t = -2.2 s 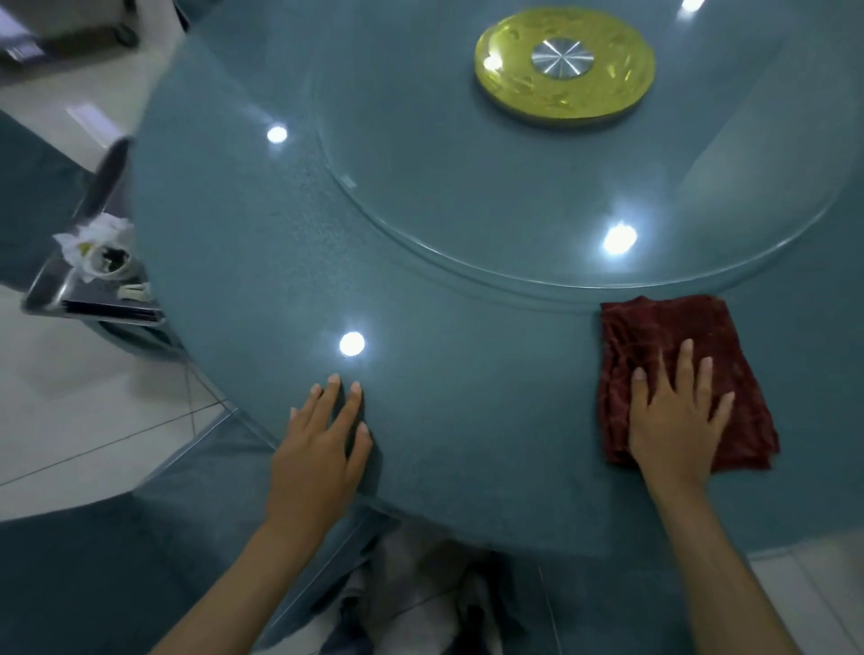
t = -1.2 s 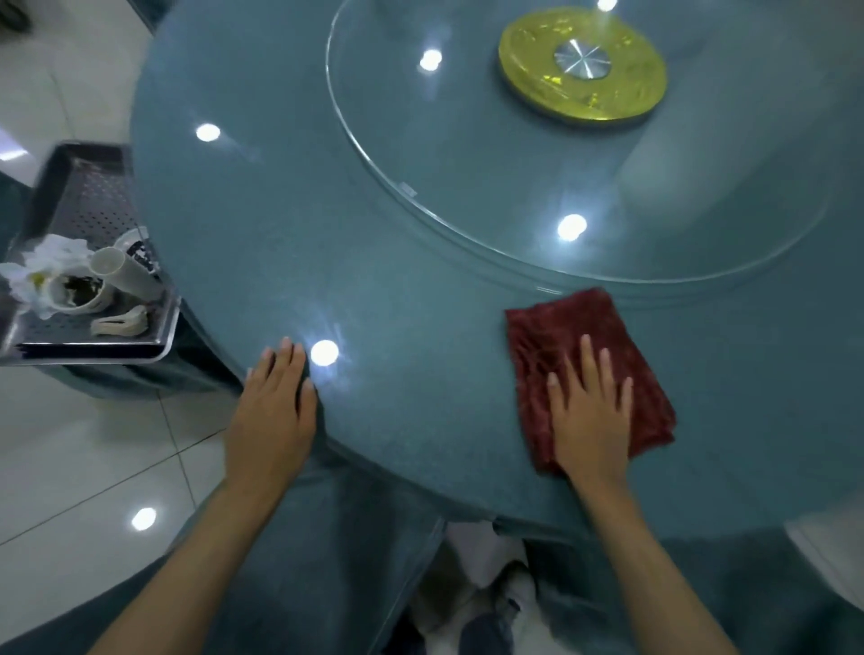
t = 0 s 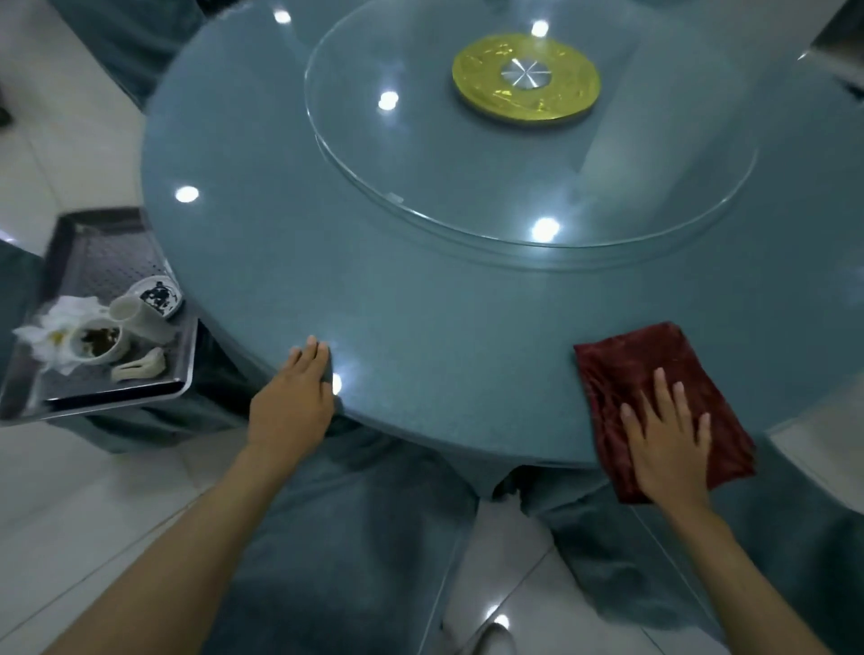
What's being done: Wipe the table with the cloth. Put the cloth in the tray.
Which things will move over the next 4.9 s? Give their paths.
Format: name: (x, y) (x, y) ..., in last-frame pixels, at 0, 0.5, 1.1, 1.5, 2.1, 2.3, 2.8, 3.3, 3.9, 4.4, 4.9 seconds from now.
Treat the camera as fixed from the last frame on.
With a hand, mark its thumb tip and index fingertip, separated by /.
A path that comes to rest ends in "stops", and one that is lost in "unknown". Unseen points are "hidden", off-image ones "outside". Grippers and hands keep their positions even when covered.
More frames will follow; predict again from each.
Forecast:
dark red cloth: (659, 409) (351, 342) (460, 355) (379, 290) (382, 305) (364, 277) (268, 202) (347, 313) (115, 248) outside outside
left hand: (321, 383)/(320, 347) (203, 378)/(223, 344) (190, 315)/(221, 271) (189, 326)/(225, 281) (163, 218)/(182, 204) (158, 222)/(184, 212) (164, 229)/(189, 206) (152, 218)/(180, 199) (92, 228)/(108, 238) outside outside
right hand: (629, 415)/(640, 392) (319, 344)/(340, 315) (432, 354)/(461, 335) (354, 285)/(378, 263) (360, 294)/(391, 290) (343, 264)/(373, 260) (251, 199)/(271, 183) (327, 297)/(360, 296) (92, 241)/(135, 235) outside outside

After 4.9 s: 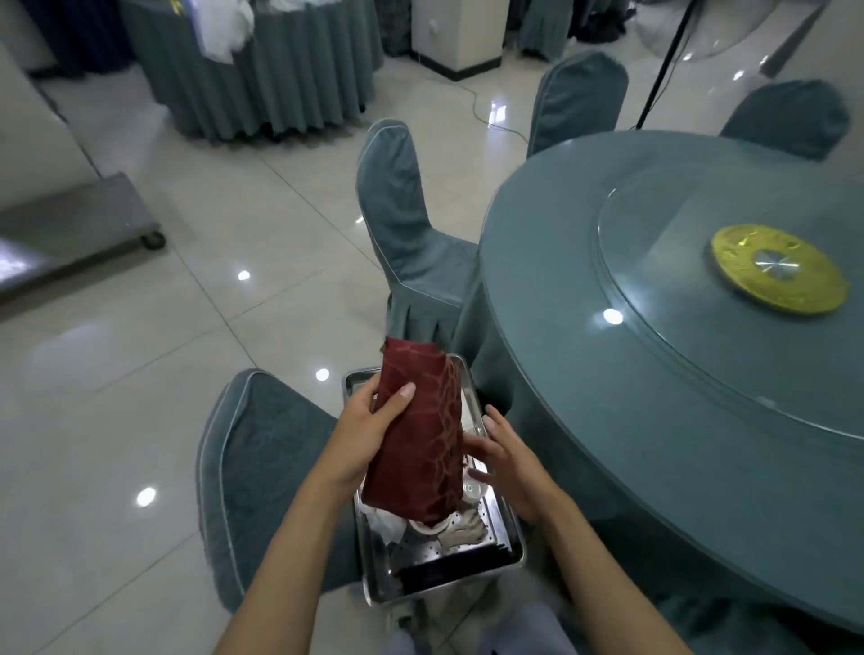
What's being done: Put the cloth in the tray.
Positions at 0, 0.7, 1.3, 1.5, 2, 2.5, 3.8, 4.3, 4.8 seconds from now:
dark red cloth: (416, 431) (613, 332) (704, 293) (673, 289) (501, 336) (469, 370) (415, 389) (384, 433) (378, 395)
left hand: (413, 388)/(417, 375) (459, 368)/(450, 355) (492, 381)/(491, 363) (466, 359)/(471, 342) (351, 364)/(368, 380) (364, 403)/(346, 384) (351, 403)/(348, 408) (373, 484)/(364, 455) (373, 469)/(362, 436)
right hand: (479, 419)/(489, 403) (538, 398)/(523, 387) (557, 370)/(522, 366) (540, 356)/(514, 344) (475, 379)/(478, 307) (470, 389)/(464, 378) (469, 371)/(470, 361) (465, 452)/(458, 412) (450, 446)/(448, 419)

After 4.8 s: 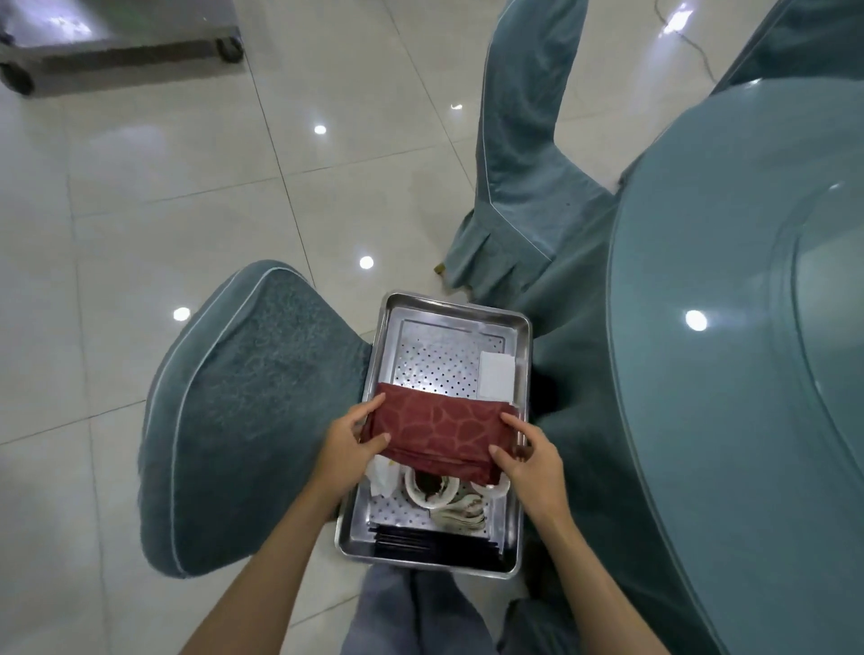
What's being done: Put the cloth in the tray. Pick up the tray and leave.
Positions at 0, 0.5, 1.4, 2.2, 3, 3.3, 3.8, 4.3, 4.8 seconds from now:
dark red cloth: (441, 431) (449, 341) (453, 339) (463, 390) stops
perforated steel tray: (440, 432) (440, 432) (440, 432) (435, 431) (434, 419) (435, 425) (445, 450) (452, 470) (314, 442)
left hand: (387, 442)/(387, 396) (399, 369)/(401, 347) (416, 379)/(412, 355) (384, 447)/(355, 416) (372, 430)/(363, 422) (374, 427)/(357, 416) (360, 450)/(346, 434) (307, 500)/(289, 466) outside
right hand: (491, 451)/(500, 416) (468, 395)/(472, 371) (466, 393)/(470, 361) (507, 477)/(529, 454) (519, 469)/(527, 453) (528, 456)/(533, 440) (567, 487)/(574, 465) (647, 536)/(662, 499) (522, 469)/(543, 417)

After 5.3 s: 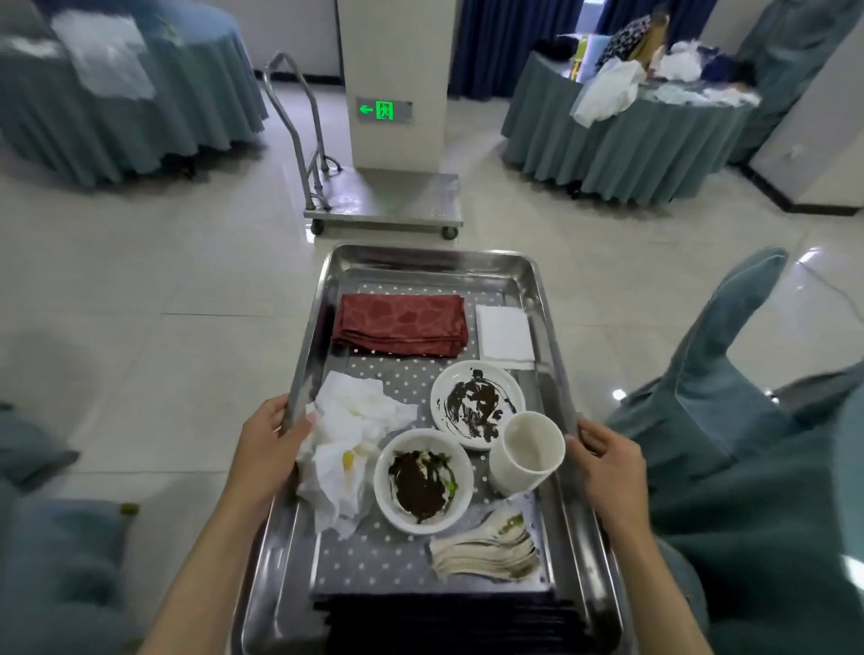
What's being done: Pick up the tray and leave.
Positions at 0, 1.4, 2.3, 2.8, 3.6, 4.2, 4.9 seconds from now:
perforated steel tray: (432, 443) (354, 169) (382, 104) (383, 103) (388, 161) (394, 190) (392, 195)
left hand: (311, 418)/(307, 395) (295, 145)/(295, 143) (337, 85)/(339, 83) (344, 89)/(345, 87) (357, 154)/(356, 152) (369, 182)/(367, 181) (366, 187)/(365, 187)
right hand: (569, 441)/(577, 418) (415, 154)/(420, 151) (427, 96)/(430, 95) (421, 94)/(426, 94) (420, 154)/(420, 152) (423, 187)/(424, 186) (420, 193)/(422, 192)

